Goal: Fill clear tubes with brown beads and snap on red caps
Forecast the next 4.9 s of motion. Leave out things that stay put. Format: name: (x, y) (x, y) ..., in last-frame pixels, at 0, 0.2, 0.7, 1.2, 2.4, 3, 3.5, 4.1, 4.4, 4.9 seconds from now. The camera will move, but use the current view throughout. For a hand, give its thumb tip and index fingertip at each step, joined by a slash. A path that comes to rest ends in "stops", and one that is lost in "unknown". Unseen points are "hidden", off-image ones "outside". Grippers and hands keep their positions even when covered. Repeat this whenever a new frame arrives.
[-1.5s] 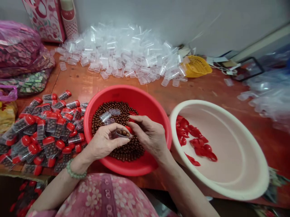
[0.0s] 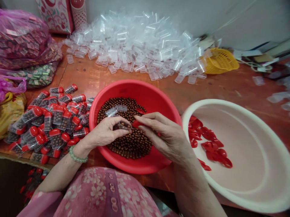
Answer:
clear tube of brown beads: (123, 126) (123, 124) (117, 125) (115, 125) (106, 134) (39, 115) stops
red cap: (136, 124) (151, 121) (118, 119) (116, 118) (106, 126) (41, 109) stops
clear plastic tube: (121, 108) (121, 108) (121, 108) (121, 108) (121, 108) (120, 108) (119, 118) (118, 132) (120, 127) (119, 119)
left hand: (131, 132)/(132, 128) (131, 131)/(132, 126) (129, 131)/(134, 127) (133, 130)/(129, 128) (103, 119)/(109, 134) (51, 111)/(46, 105) (112, 124)/(114, 124) (106, 121)/(112, 121) (115, 132)/(120, 115) (125, 126)/(128, 117)
right hand: (143, 127)/(134, 117) (154, 126)/(150, 114) (126, 123)/(121, 117) (115, 131)/(119, 110) (111, 139)/(110, 119) (120, 112)/(119, 109) (134, 120)/(132, 123) (118, 140)/(112, 133) (120, 136)/(114, 126) (129, 132)/(123, 119)

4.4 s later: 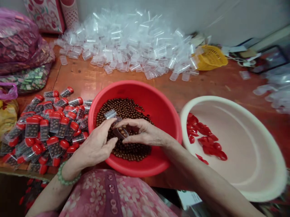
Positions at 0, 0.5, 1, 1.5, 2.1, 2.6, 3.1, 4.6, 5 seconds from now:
clear plastic tube: (121, 132) (122, 124) (124, 126) (127, 126) (130, 129) (123, 125) (123, 123) (111, 122) (113, 126)
handful of red caps: (193, 125) (193, 125) (193, 125) (191, 118) (241, 116) (137, 108) (133, 108) stops
left hand: (116, 138)/(120, 120) (126, 131)/(129, 121) (128, 132)/(126, 125) (131, 130)/(129, 128) (134, 136)/(138, 134) (130, 130)/(132, 125) (130, 129)/(131, 123) (127, 122)/(124, 120) (131, 130)/(127, 127)
right hand: (122, 141)/(114, 131) (130, 136)/(124, 123) (187, 134)/(201, 115) (178, 125)/(178, 116) (213, 122)/(216, 116) (141, 114)/(139, 111) (142, 109)/(138, 109) (139, 123)/(135, 117) (128, 127)/(126, 117)

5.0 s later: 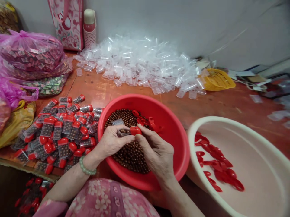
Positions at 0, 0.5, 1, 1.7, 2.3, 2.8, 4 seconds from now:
clear plastic tube: (124, 132) (126, 133) (127, 133) (126, 133) (126, 135) (124, 135) (126, 140)
red cap: (135, 130) (130, 128) (139, 127) (133, 127) (127, 128) (125, 130) (125, 132)
left hand: (140, 138)/(136, 135) (145, 146)/(135, 141) (142, 142)/(137, 138) (142, 144)/(138, 138) (142, 146)/(133, 144) (139, 146)/(133, 146) (141, 149)/(134, 147)
right hand: (137, 135)/(135, 126) (132, 130)/(127, 123) (142, 129)/(138, 123) (136, 130)/(133, 125) (130, 131)/(129, 126) (129, 133)/(125, 132) (120, 146)/(123, 128)

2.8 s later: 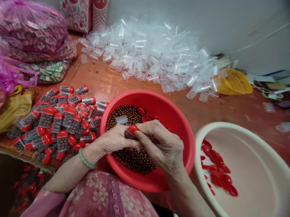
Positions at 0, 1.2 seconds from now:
left hand: (147, 149)/(139, 147) (152, 154)/(141, 149)
right hand: (136, 133)/(133, 132) (123, 145)/(131, 127)

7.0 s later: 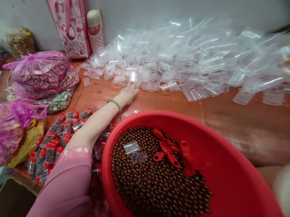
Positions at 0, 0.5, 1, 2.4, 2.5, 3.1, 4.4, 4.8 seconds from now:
clear plastic tube: (140, 158) (140, 158) (140, 158) hidden hidden (140, 162) (133, 146) (138, 156)
left hand: (128, 93)/(133, 93) (125, 91)/(130, 89) (122, 96)/(123, 95) (136, 182)/(136, 185) (135, 182)/(136, 184) (147, 186)/(157, 170) (147, 178)/(150, 146) (149, 181)/(153, 155)

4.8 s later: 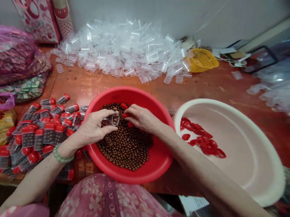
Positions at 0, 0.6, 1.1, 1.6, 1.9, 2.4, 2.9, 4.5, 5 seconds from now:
clear plastic tube: (111, 120) (116, 121) (112, 120) (108, 122) (109, 122) (109, 122) (108, 122) (112, 126) (119, 130)
red cap: (125, 115) (123, 114) (124, 116) (106, 117) (107, 118) (105, 118) (109, 116) hidden hidden
left hand: (118, 127)/(120, 112) (120, 127)/(125, 118) (114, 126)/(118, 119) (116, 128)/(120, 123) (115, 127)/(119, 122) (115, 125)/(119, 122) (106, 109)/(113, 121) (107, 109)/(119, 115) (104, 118)/(107, 130)
right hand: (127, 117)/(125, 117) (125, 117)/(121, 110) (126, 119)/(122, 116) (110, 120)/(106, 119) (110, 123)/(105, 120) (106, 131)/(104, 118) (115, 120)/(114, 109) (103, 132)/(102, 112) (100, 141)/(97, 119)

